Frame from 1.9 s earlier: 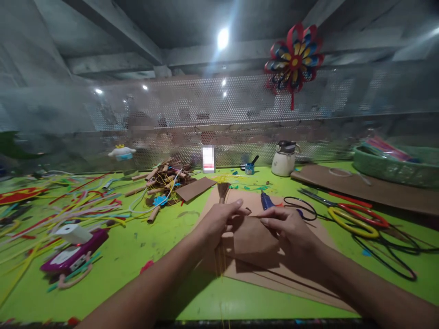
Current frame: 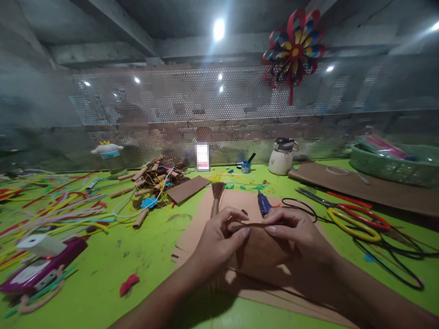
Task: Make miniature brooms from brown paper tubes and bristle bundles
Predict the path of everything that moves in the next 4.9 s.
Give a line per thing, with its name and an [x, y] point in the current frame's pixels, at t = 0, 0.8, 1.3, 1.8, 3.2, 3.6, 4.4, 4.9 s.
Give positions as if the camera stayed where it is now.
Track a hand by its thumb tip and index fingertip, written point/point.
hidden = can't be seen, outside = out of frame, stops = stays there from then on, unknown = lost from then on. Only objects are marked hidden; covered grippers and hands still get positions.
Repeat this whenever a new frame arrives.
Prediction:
small brown paper sheet: [261, 249] [263, 258] [259, 262] [261, 253] [260, 254] [262, 256] [257, 252] [262, 261]
left hand: [254, 232]/[247, 229] [251, 235]/[252, 232] [257, 238]/[258, 251] [255, 233]/[252, 247] [252, 234]/[244, 251] [254, 236]/[248, 254] [255, 231]/[253, 239] [258, 236]/[255, 251]
right hand: [267, 231]/[268, 227] [271, 237]/[273, 234] [265, 241]/[265, 238] [267, 232]/[263, 230] [263, 224]/[268, 231] [259, 234]/[265, 237] [260, 222]/[264, 229] [260, 228]/[268, 236]

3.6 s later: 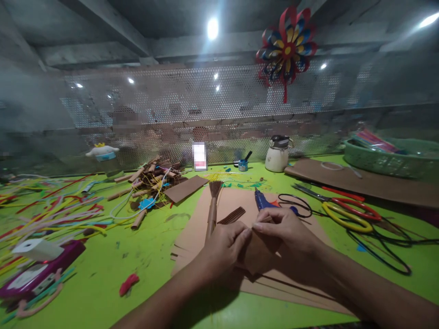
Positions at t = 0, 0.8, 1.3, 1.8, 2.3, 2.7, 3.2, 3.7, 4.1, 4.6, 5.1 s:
small brown paper sheet: [259, 250] [254, 247] [259, 256] [263, 244] [263, 246] [259, 234] [255, 230] [264, 236] [275, 254] stops
left hand: [251, 232]/[245, 250] [252, 227]/[250, 235] [254, 232]/[252, 246] [250, 233]/[246, 248] [251, 233]/[245, 243] [243, 227]/[239, 236] [244, 226]/[247, 227] [256, 230]/[257, 230] [269, 269]/[266, 273] [265, 265]/[261, 262] [264, 263]/[257, 261]
right hand: [255, 229]/[261, 232] [256, 218]/[261, 224] [256, 224]/[264, 232] [262, 213]/[270, 220] [262, 212]/[269, 220] [264, 206]/[268, 218] [265, 219]/[266, 224] [278, 228]/[274, 234] [288, 271]/[291, 281] [291, 270]/[291, 273] [290, 262]/[292, 269]

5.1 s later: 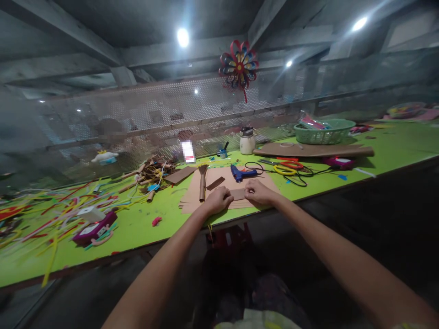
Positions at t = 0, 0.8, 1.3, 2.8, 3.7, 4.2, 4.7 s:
left hand: [233, 198]/[230, 200] [232, 199]/[225, 202] [231, 199]/[226, 202] [236, 207]/[233, 208] [233, 208]/[232, 211] [228, 208]/[229, 212] [228, 202]/[228, 204]
right hand: [247, 195]/[248, 198] [250, 196]/[253, 199] [249, 196]/[253, 198] [243, 203]/[246, 207] [248, 205]/[243, 205] [252, 202]/[254, 205] [251, 201]/[249, 199]

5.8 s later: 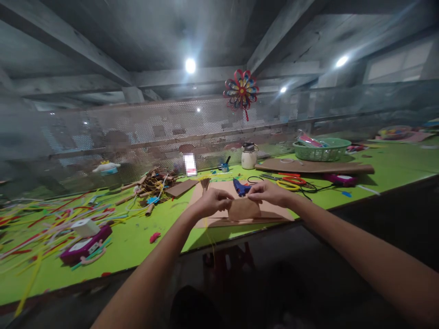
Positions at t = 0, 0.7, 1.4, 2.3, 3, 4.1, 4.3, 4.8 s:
small brown paper sheet: [243, 209] [243, 218] stops
left hand: [230, 202]/[233, 206] [237, 211]/[238, 213] [236, 212]/[235, 214] [237, 214]/[237, 215] [233, 214]/[236, 216] [234, 213]/[234, 215] [231, 213]/[231, 216] [227, 218]/[230, 217]
right hand: [249, 199]/[252, 204] [245, 209]/[246, 215] [240, 212]/[242, 215] [242, 212]/[244, 216] [245, 213]/[247, 220] [245, 213]/[247, 215] [248, 213]/[248, 215] [249, 214]/[251, 215]

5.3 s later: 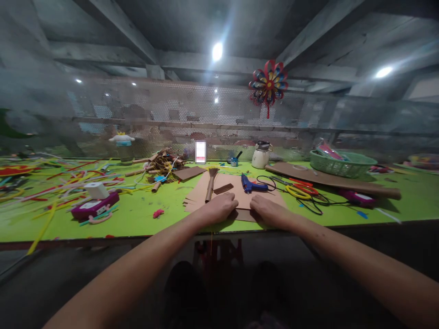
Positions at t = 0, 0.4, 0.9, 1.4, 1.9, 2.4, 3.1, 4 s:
small brown paper sheet: [244, 215] [244, 214] [242, 210] [245, 211] [246, 211] [245, 211] [240, 206] [241, 206]
left hand: [235, 212]/[233, 213] [242, 201]/[235, 208] [241, 201]/[236, 207] [241, 204]/[241, 207] [241, 204]/[238, 207] [239, 205]/[236, 209] [231, 198]/[232, 200] [234, 210]/[232, 212]
right hand: [253, 213]/[254, 214] [254, 210]/[254, 213] [248, 202]/[247, 201] [248, 203]/[251, 206] stops

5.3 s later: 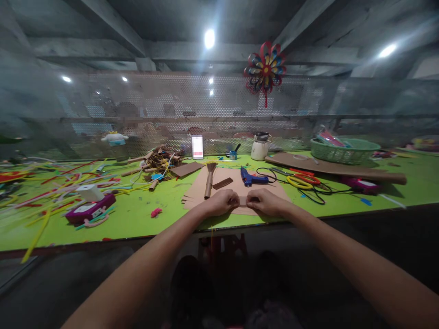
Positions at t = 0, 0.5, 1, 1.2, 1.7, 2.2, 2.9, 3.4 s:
left hand: [236, 204]/[238, 206] [235, 203]/[236, 206] [235, 203]/[235, 205] [235, 204]/[238, 204] [234, 204]/[237, 207] [236, 205]/[236, 207] [239, 211]/[240, 209] [238, 214]/[237, 214]
right hand: [249, 204]/[249, 208] [252, 204]/[253, 208] [254, 205]/[253, 207] [252, 204]/[245, 203] [251, 205]/[245, 206] [251, 205]/[247, 205] [251, 209]/[248, 212] [254, 212]/[249, 214]

